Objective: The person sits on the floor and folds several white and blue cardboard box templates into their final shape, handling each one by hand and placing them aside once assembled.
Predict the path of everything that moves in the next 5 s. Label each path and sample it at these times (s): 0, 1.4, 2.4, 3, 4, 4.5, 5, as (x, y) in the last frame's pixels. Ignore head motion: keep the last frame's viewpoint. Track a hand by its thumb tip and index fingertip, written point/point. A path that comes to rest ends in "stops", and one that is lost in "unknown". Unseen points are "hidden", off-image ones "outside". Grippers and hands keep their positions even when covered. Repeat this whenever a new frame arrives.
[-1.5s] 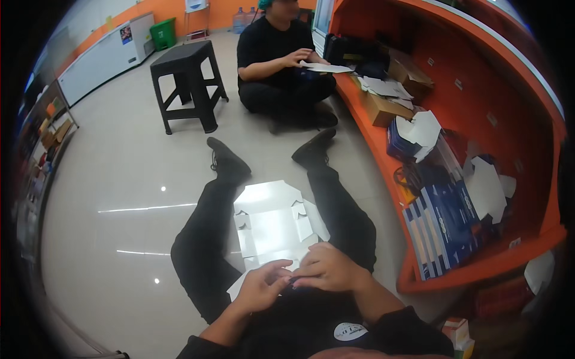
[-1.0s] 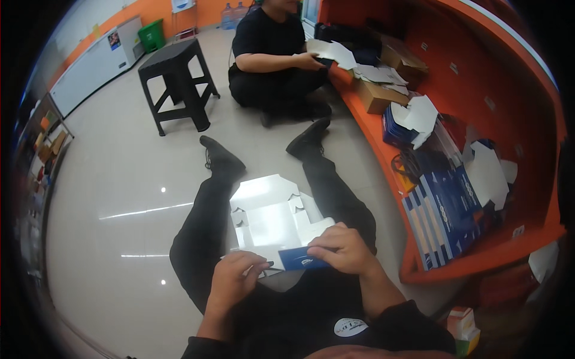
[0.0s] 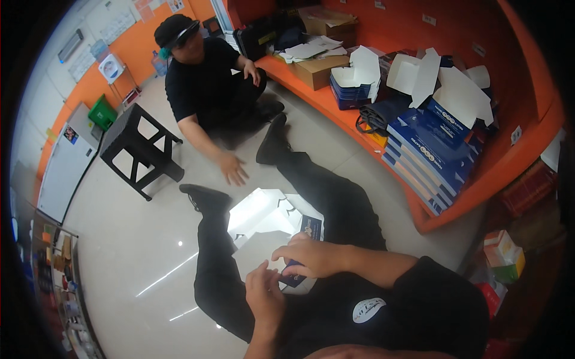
white and blue cardboard box: (279, 256) (264, 229) (275, 268) (287, 269) hidden hidden hidden
left hand: (273, 274)/(267, 260) (266, 270)/(234, 257) (283, 283)/(272, 271) (294, 284)/(281, 263) (257, 246)/(246, 246) (267, 243)/(253, 236) (262, 239)/(260, 234)
right hand: (287, 273)/(274, 259) (296, 208)/(289, 207) (282, 259)/(282, 248) (304, 284)/(292, 261) (299, 215)/(306, 205) (298, 216)/(297, 197) (302, 209)/(302, 205)

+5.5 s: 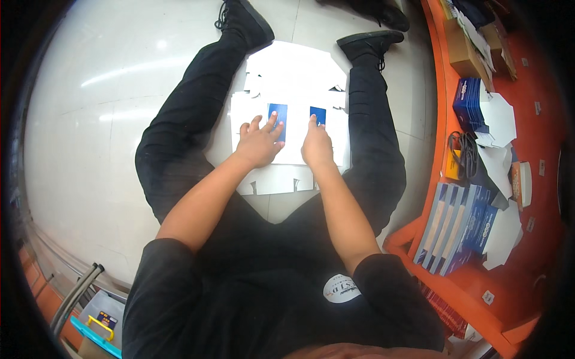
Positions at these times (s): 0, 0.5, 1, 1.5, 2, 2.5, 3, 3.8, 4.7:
white and blue cardboard box: (295, 106) (282, 93) (263, 101) (247, 112) (251, 105) (252, 110) (246, 106) (290, 102) (289, 129)
left hand: (280, 139)/(279, 122) (295, 114)/(303, 116) (265, 112)/(269, 95) (275, 141)/(272, 113) (281, 139)/(282, 113) (275, 136)/(272, 110) (272, 135)/(268, 109) (263, 175)/(293, 153) (276, 142)/(284, 135)
right hand: (312, 132)/(318, 113) (300, 149)/(300, 116) (293, 161)/(289, 150) (288, 163)/(290, 152) (288, 155)/(293, 141) (285, 154)/(284, 143) (283, 151)/(284, 140) (356, 109)/(352, 106) (298, 141)/(303, 129)

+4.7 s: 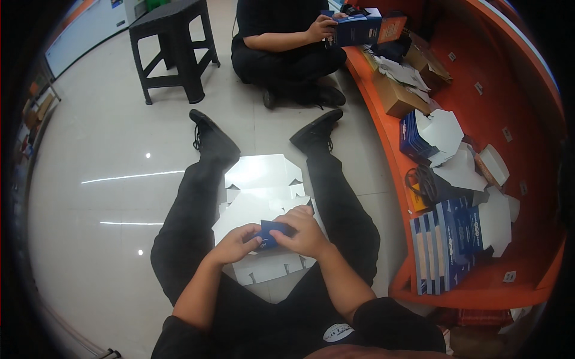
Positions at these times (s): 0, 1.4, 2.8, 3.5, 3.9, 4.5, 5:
white and blue cardboard box: (265, 224) (269, 214) (269, 197) (281, 194) (281, 194) (267, 221) (261, 221)
left hand: (261, 237)/(266, 230) (251, 239)/(247, 231) (264, 230)/(258, 205) (260, 228)/(256, 212) (259, 224)/(253, 207) (266, 236)/(263, 217) (259, 235)/(258, 223)
right hand: (274, 232)/(276, 222) (291, 222)/(287, 216) (298, 204)/(308, 189) (326, 187)/(324, 176) (327, 189)/(321, 180) (283, 224)/(287, 211) (272, 227)/(280, 214)

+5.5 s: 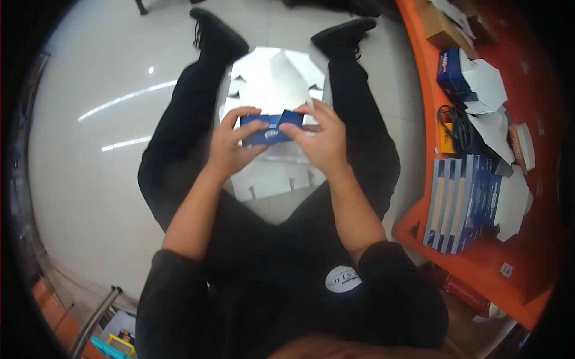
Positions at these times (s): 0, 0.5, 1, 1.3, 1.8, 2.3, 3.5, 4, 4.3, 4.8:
white and blue cardboard box: (271, 121) (265, 130) (542, 191) hidden hidden hidden hidden hidden hidden hidden
white and blue cardboard box: (270, 79) (270, 79) (270, 79) (290, 100) (274, 113) (275, 112) (276, 112) (274, 114) (273, 112) (277, 107)
left hand: (265, 141)/(265, 123) (257, 143)/(255, 124) (240, 136)/(221, 113) (253, 125)/(237, 107) (244, 131)/(223, 111) (244, 122)/(229, 111) (243, 125)/(235, 113) (241, 125)/(235, 116) (241, 125)/(236, 115) (263, 138)/(254, 127)
right hand: (284, 124)/(294, 109) (274, 153)/(281, 112) (398, 114)/(431, 105) (303, 130)/(311, 121) (307, 134)/(319, 128) (310, 127)/(314, 121) unknown

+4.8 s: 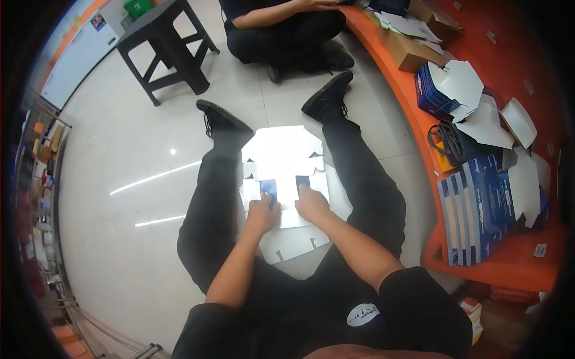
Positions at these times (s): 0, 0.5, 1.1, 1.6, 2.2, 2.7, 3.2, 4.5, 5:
white and blue cardboard box: (284, 175) (275, 159) (235, 188) (242, 204) (232, 211) (241, 229) (260, 212) (276, 233) (267, 224)
left hand: (278, 205)/(269, 197) (276, 193)/(270, 183) (230, 194)/(231, 180) (240, 207)/(235, 191) (251, 225)/(245, 211) (273, 233)/(271, 229) (271, 260)/(277, 253) (268, 225)/(271, 218) (257, 232)/(249, 225)
right hand: (298, 198)/(304, 190) (302, 189)/(295, 171) (273, 229)/(260, 194) (280, 231)/(276, 224) (276, 236)/(274, 225) (283, 243)/(269, 210) (298, 166)/(289, 178) (288, 237)/(280, 226) (293, 213)/(290, 207)

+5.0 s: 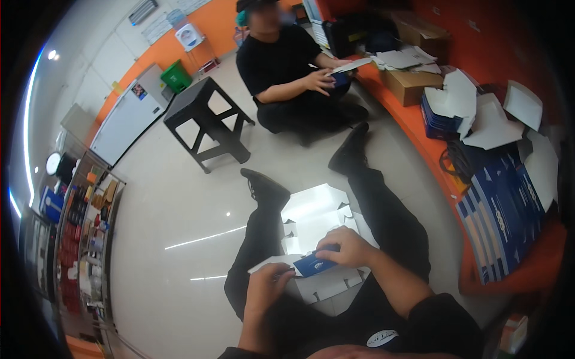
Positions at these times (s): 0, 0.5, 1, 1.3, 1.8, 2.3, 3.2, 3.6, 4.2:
white and blue cardboard box: (301, 265) (293, 250) (298, 262) (297, 259) (294, 255) (297, 248) (307, 243) (298, 229) (308, 226)
left hand: (293, 271)/(287, 266) (307, 273)/(300, 257) (290, 276)/(286, 260) (296, 279)/(294, 264) (291, 275)/(282, 258) (296, 276)/(286, 258) (325, 278)/(312, 250) (295, 265)/(267, 249) (295, 265)/(279, 246)
right hand: (321, 254)/(319, 250) (310, 273)/(309, 268) (318, 259)/(316, 254) (311, 275)/(309, 271) (312, 276)/(311, 272) (311, 275)/(310, 272) (312, 262)/(310, 249) (345, 213)/(346, 207) (350, 210)/(343, 205)

